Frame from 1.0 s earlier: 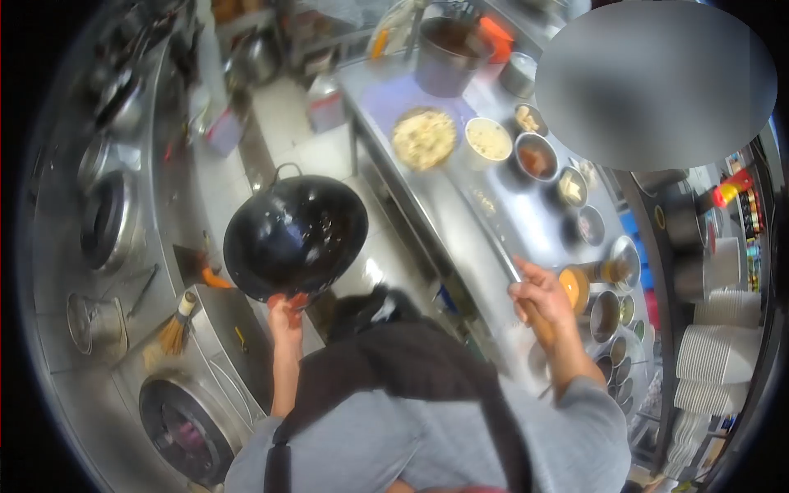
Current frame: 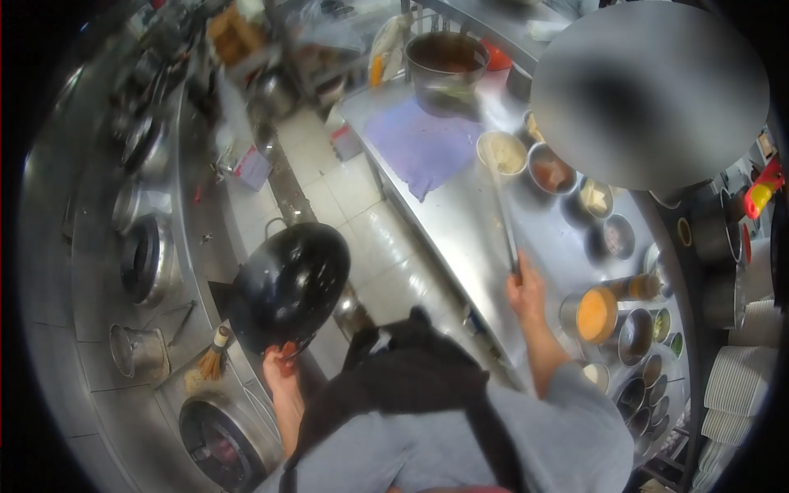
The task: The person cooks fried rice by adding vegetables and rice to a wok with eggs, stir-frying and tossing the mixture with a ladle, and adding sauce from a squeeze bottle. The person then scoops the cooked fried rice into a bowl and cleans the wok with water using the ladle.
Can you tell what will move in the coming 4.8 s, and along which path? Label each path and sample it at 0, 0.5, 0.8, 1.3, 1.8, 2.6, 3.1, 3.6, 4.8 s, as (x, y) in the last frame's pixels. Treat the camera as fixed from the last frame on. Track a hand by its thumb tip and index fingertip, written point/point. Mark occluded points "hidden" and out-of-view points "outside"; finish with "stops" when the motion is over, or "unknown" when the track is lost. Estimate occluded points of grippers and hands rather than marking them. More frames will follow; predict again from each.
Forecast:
black wok: (290, 287) (212, 369) (221, 406) (220, 416) (222, 407) stops
long metal ladle with wooden handle: (504, 216) (298, 263) (268, 253) (172, 419) (200, 464) outside (186, 463) (184, 359) outside
red cloth: (286, 356) (244, 440) (270, 455) (251, 434) (291, 453) (464, 369) (467, 403) (464, 412) (451, 418)
left hand: (280, 351)/(276, 344) (244, 442)/(234, 435) (266, 457)/(257, 453) (247, 432)/(244, 434) (280, 460)/(284, 453) (457, 378)/(459, 375) (458, 410)/(460, 408) (453, 415)/(453, 417) (448, 420)/(452, 422)
right hand: (515, 272)/(521, 245) (374, 304)/(358, 283) (367, 282)/(347, 268) (215, 399)/(201, 393) (185, 447)/(186, 446) outside (187, 451)/(190, 451) (192, 334)/(187, 330) outside

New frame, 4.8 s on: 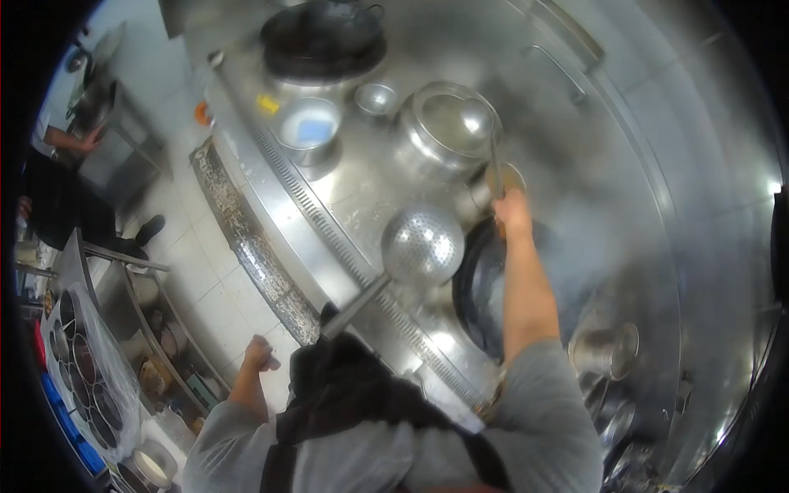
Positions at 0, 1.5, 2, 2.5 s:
long metal ladle with wooden handle: (494, 155) (533, 368) (533, 381) (502, 355)
red cloth: (268, 357) (388, 334) stops
left hand: (270, 355)/(265, 352) (491, 384)/(505, 363) (491, 387)/(492, 373) (472, 376)/(471, 373)
right hand: (500, 202)/(502, 196) (528, 403)/(533, 386) (514, 403)/(513, 395) (514, 470)/(519, 469)

